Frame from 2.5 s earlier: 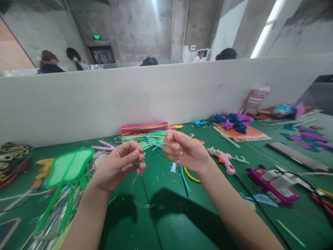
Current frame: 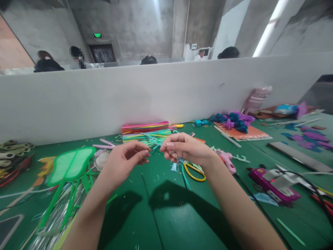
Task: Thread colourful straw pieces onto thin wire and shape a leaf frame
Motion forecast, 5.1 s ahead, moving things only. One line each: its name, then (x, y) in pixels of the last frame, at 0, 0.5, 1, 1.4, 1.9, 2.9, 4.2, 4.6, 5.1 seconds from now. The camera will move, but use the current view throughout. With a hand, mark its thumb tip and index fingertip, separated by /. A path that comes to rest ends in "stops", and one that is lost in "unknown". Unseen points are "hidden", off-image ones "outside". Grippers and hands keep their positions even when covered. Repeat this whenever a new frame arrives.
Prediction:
thin clear wire: (151, 151) (151, 153) (154, 149) (153, 146) (154, 146) (157, 147) (152, 151) (146, 149) (146, 148)
left hand: (153, 151)/(152, 152) (151, 152)/(152, 154) (152, 150)/(151, 148) (152, 149)/(151, 148) (147, 151)/(154, 147) (152, 154)/(158, 148) (145, 156)/(149, 153) (143, 153)/(144, 153) (140, 148)/(139, 147)
right hand: (166, 145)/(161, 151) (161, 152)/(156, 157) (163, 141)/(158, 149) (167, 133)/(165, 137) (163, 139)/(159, 146) (163, 140)/(159, 148) (165, 138)/(161, 146) (155, 150)/(147, 148) (154, 150)/(153, 152)

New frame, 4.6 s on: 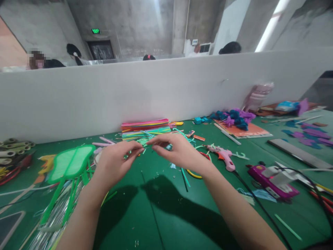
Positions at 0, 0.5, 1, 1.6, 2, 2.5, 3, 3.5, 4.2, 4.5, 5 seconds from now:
thin clear wire: (145, 147) (145, 145) (143, 143) (143, 143) (143, 142) (143, 142) (144, 140) (147, 139) (145, 141) (143, 143) (143, 144)
left hand: (142, 150)/(143, 150) (138, 146)/(138, 144) (138, 143)/(137, 144) (135, 142)/(133, 144) (135, 141)/(131, 143) (135, 143)/(132, 141) (136, 144)/(141, 140) (141, 148)/(146, 140) (138, 143)/(137, 145) (136, 143)/(131, 150) (140, 145)/(139, 147)
right hand: (154, 147)/(146, 145) (153, 147)/(152, 150) (151, 145)/(149, 149) (152, 147)/(149, 150) (152, 146)/(149, 149) (152, 144)/(150, 147) (156, 144)/(148, 142) (159, 140)/(151, 139) (155, 143)/(149, 144) (152, 145)/(146, 148) (150, 145)/(145, 146)

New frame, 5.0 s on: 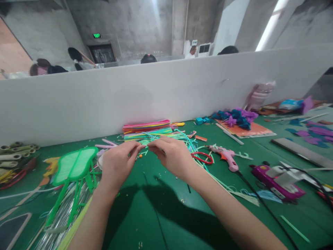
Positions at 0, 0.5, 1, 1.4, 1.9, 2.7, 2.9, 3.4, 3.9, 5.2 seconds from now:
thin clear wire: (145, 145) (146, 145) (146, 148) (146, 151) (147, 152) (151, 151) (152, 150) (152, 154) (152, 155) (155, 150)
left hand: (142, 146)/(141, 148) (141, 145)/(139, 149) (144, 149)/(143, 149) (142, 150)/(142, 152) (143, 151)/(144, 152) (145, 152)/(149, 153) (144, 151)/(151, 150) (149, 156)/(151, 156) (148, 157)/(152, 159) (152, 155)/(152, 155)
right hand: (152, 147)/(147, 147) (153, 147)/(147, 147) (151, 150)/(146, 152) (153, 154)/(145, 156) (153, 153)/(148, 157) (156, 152)/(152, 158) (158, 148)/(154, 155) (159, 149)/(154, 156) (155, 151)/(156, 155) (156, 147)/(157, 151)

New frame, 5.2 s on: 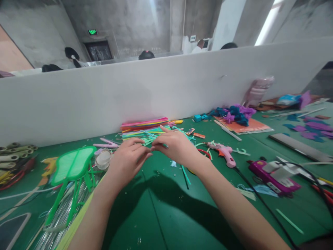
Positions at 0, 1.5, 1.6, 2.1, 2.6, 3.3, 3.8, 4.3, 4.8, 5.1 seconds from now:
thin clear wire: (152, 149) (146, 149) (143, 149) (145, 148) (143, 146) (143, 142) (138, 140) (138, 140) (122, 132) (120, 132)
left hand: (149, 154)/(149, 154) (149, 148)/(150, 155) (145, 144)/(151, 155) (149, 151)/(149, 154) (145, 146)/(144, 146) (145, 141)/(144, 141) (140, 137)/(138, 138) (140, 137)/(138, 139) (126, 132)/(124, 132) (122, 131)/(122, 131)
right hand: (152, 146)/(154, 149) (158, 134)/(159, 138) (157, 134)/(158, 138) (156, 137)/(152, 138) (158, 136)/(153, 132) (160, 131)/(154, 127) (161, 129)/(158, 125) (162, 129)/(160, 130) (146, 149)/(147, 135) (139, 162)/(135, 163)

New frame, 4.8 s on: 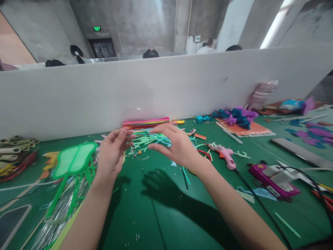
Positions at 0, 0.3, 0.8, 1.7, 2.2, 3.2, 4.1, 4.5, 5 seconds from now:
thin clear wire: (125, 129) (123, 129) (123, 129) (122, 131) (130, 133) (143, 167) (146, 183) stops
left hand: (129, 129)/(127, 130) (126, 128)/(125, 128) (127, 129)/(126, 129) (122, 128)/(121, 128) (132, 131)/(131, 132) (127, 156)/(126, 158) (128, 183)/(125, 197) (134, 181)/(127, 173) (144, 206)/(135, 168)
right hand: (148, 146)/(149, 133) (141, 159)/(137, 160) (146, 157)/(139, 163) (144, 157)/(149, 155) (141, 154)/(139, 147) (162, 152)/(166, 158) (164, 174)/(169, 181) (161, 173)/(169, 181) (157, 204)/(158, 160)

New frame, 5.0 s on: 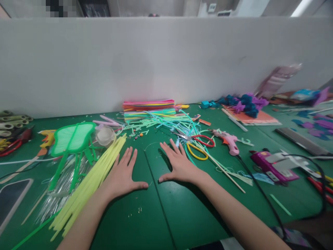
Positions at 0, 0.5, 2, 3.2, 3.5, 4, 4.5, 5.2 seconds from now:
thin clear wire: (148, 165) (148, 165) (148, 165) (148, 163) (143, 171) (139, 171) (134, 182) (136, 206)
left hand: (146, 184)/(137, 149) (147, 185)/(135, 150) (125, 152)/(125, 154) (124, 151)/(129, 146) (129, 154)/(137, 147) (130, 154)/(134, 152) (128, 151)/(130, 160) (133, 162)/(130, 170)
right hand: (159, 183)/(161, 143) (156, 185)/(159, 146) (171, 150)/(171, 153) (154, 166)/(148, 165) (148, 172)/(144, 171) (146, 173)/(141, 171) (141, 182)/(138, 177) (158, 152)/(155, 150)

